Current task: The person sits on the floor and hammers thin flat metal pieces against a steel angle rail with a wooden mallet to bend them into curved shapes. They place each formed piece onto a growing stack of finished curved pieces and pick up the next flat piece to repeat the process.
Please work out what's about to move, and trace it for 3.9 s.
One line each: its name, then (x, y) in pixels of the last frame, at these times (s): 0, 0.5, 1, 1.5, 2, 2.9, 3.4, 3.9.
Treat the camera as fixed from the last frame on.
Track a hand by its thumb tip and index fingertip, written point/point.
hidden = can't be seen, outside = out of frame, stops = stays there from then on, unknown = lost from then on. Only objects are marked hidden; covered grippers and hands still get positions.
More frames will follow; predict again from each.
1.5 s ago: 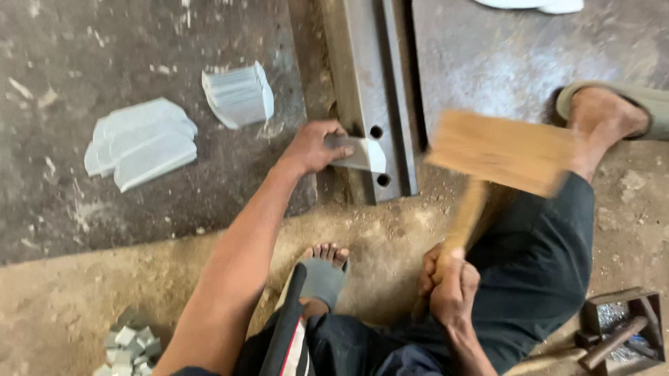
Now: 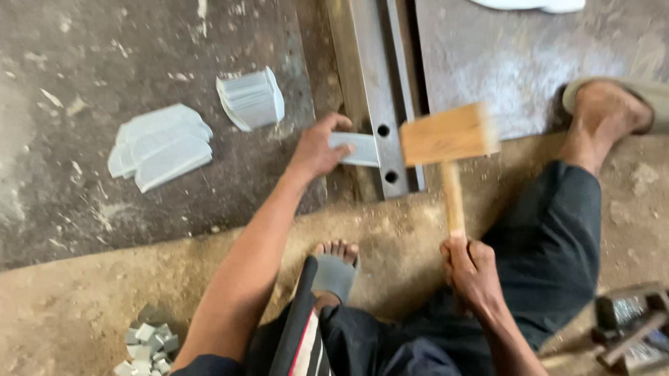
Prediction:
wooden mallet: (447, 148) (436, 111) (458, 122) (432, 145) (465, 143) (554, 147) (495, 113) (433, 123)
thin gray metal piece: (355, 149) (379, 203) (372, 133) (371, 135) (373, 134) (374, 132) (370, 135) (365, 137)
left hand: (350, 146)/(348, 130) (398, 162)/(390, 143) (363, 141)/(365, 123) (364, 140)/(367, 124) (365, 138)/(366, 123) (368, 137)/(364, 130) (368, 138)/(361, 134) (367, 140)/(358, 136)
right hand: (441, 244)/(439, 256) (397, 209)/(400, 208) (417, 212)/(418, 212) (443, 231)/(434, 252) (450, 228)/(440, 246) (460, 223)/(448, 235) (456, 206)/(439, 222) (444, 210)/(437, 235)

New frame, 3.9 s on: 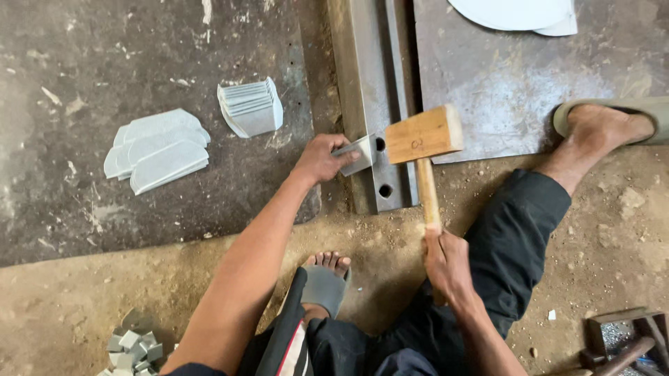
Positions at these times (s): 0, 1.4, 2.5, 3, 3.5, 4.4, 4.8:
wooden mallet: (422, 146) (469, 152) (444, 164) (444, 164) (456, 156) (428, 139) (441, 161)
thin gray metal piece: (356, 155) (353, 158) (378, 212) (354, 174) (365, 161) stops
left hand: (358, 158)/(350, 153) (349, 163)/(343, 156) (361, 201)/(361, 182) (350, 177)/(354, 157) (356, 168)/(360, 150) stops
right hand: (429, 232)/(422, 256) (449, 218)/(433, 241) (394, 218)/(396, 209) (407, 218)/(417, 200) (434, 231)/(424, 249) (420, 236)/(415, 259) (428, 257)/(417, 274)

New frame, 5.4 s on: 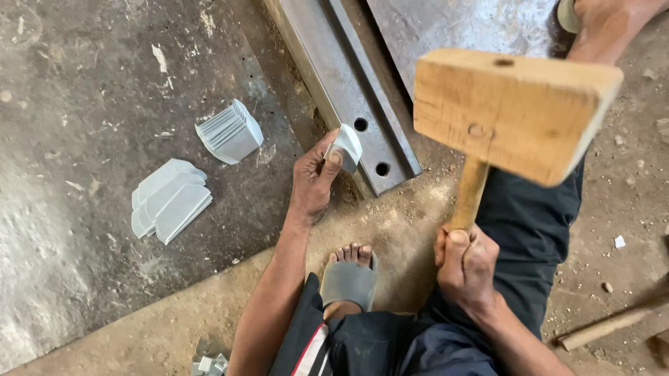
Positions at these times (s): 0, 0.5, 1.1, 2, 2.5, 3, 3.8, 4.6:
wooden mallet: (497, 131) (420, 114) (384, 117) (408, 128) (388, 113) (382, 96) (414, 122) (440, 120)
thin gray metal piece: (346, 148) (345, 147) (340, 148) (341, 149) (339, 150) (380, 231) (325, 122) (333, 125)
left hand: (336, 157)/(337, 133) (336, 154)/(336, 132) (336, 153)/(336, 131) (335, 155)/(336, 134) (335, 151)/(335, 133) (360, 188)/(384, 207) (316, 115)/(312, 100) (321, 115)/(319, 99)
right hand: (444, 226)/(438, 242) (437, 217)/(433, 240) (430, 198)/(426, 222) (439, 199)/(435, 233) (423, 184)/(423, 213) (393, 216)/(399, 193) (407, 216)/(414, 219) (433, 233)/(423, 242)

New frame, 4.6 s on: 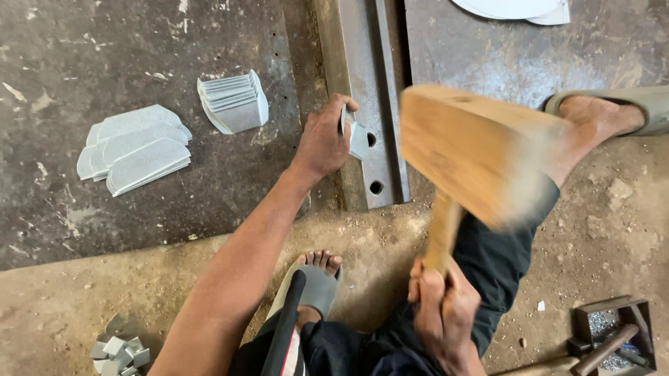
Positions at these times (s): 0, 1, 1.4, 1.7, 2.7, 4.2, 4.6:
wooden mallet: (470, 167) (397, 171) (395, 157) (399, 150) (449, 174) (409, 160) (404, 156)
thin gray metal piece: (354, 136) (354, 137) (351, 131) (349, 132) (350, 137) (255, 153) (244, 118)
left hand: (345, 122)/(350, 107) (347, 124)/(349, 109) (348, 117)/(351, 105) (346, 125)/(349, 111) (345, 127)/(345, 112) (256, 164)/(225, 139) (245, 124)/(234, 101)
right hand: (429, 267)/(413, 273) (410, 261)/(411, 272) (414, 244)/(413, 260) (417, 242)/(413, 258) (418, 251)/(410, 272) (412, 227)/(404, 254) (408, 221)/(402, 249)

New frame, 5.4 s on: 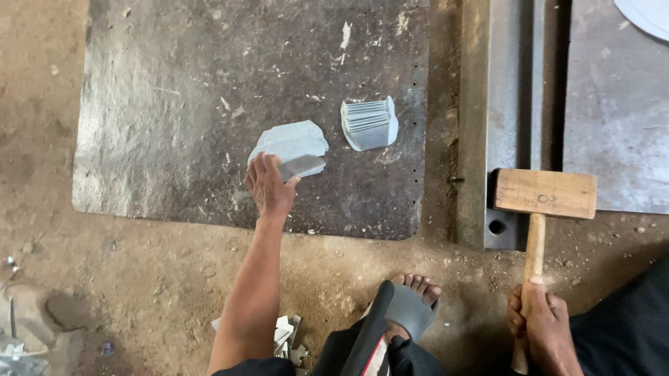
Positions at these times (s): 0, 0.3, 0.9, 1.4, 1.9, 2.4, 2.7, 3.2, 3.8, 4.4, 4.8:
wooden mallet: (544, 203) (544, 204) (545, 211) (566, 215) (606, 252) outside outside (579, 208) (515, 205) (516, 221) (626, 233)
thin gray metal piece: (299, 166) (367, 171) (474, 199) (474, 197) (467, 199) (465, 197) (466, 198) (463, 194) (455, 196) stops
left hand: (296, 181)/(276, 161) (351, 177)/(347, 168) (468, 199)/(473, 185) (467, 196)/(475, 182) (459, 194)/(471, 181) (458, 193)/(470, 180) (459, 195)/(454, 181) (461, 194)/(453, 178) (456, 196)/(448, 180) (457, 196)/(448, 183) (453, 190)/(451, 178)
right hand: (533, 279)/(516, 302) (535, 283)/(517, 303) (538, 288)/(520, 318) (543, 301)/(527, 326) (557, 360)/(534, 368) (548, 353)/(530, 358) (555, 346)/(533, 347) (540, 316)/(519, 333) (524, 318)/(521, 329) (520, 328)/(510, 346) (539, 312)/(528, 330)

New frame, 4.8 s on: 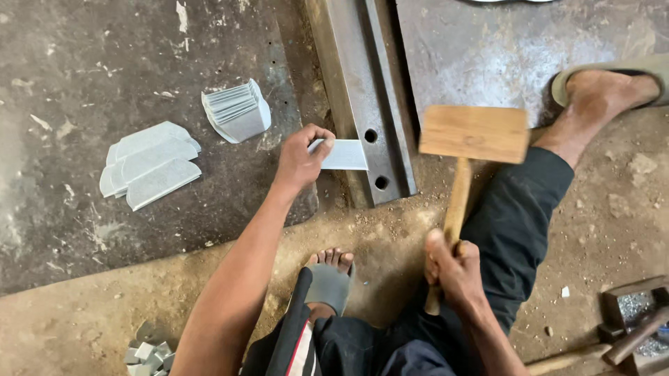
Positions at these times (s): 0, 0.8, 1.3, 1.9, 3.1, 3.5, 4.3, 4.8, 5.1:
wooden mallet: (470, 146) (450, 118) (423, 154) (387, 164) (456, 123) (473, 137) (389, 130) (381, 162) (549, 152)
thin gray metal piece: (343, 155) (364, 162) (357, 146) (348, 148) (354, 145) (353, 148) (345, 153) stops
left hand: (339, 147)/(335, 137) (356, 190)/(354, 179) (347, 150)/(349, 135) (342, 153)/(346, 137) (347, 152)/(342, 148) (348, 151)/(341, 147) (342, 156)/(334, 148) stops
right hand: (431, 231)/(428, 249) (397, 211)/(399, 206) (424, 240)/(421, 260) (415, 248)/(420, 269) (433, 225)/(421, 238) (434, 225)/(422, 242) (421, 229)/(425, 243) (421, 239)/(425, 255) (447, 236)/(430, 253)

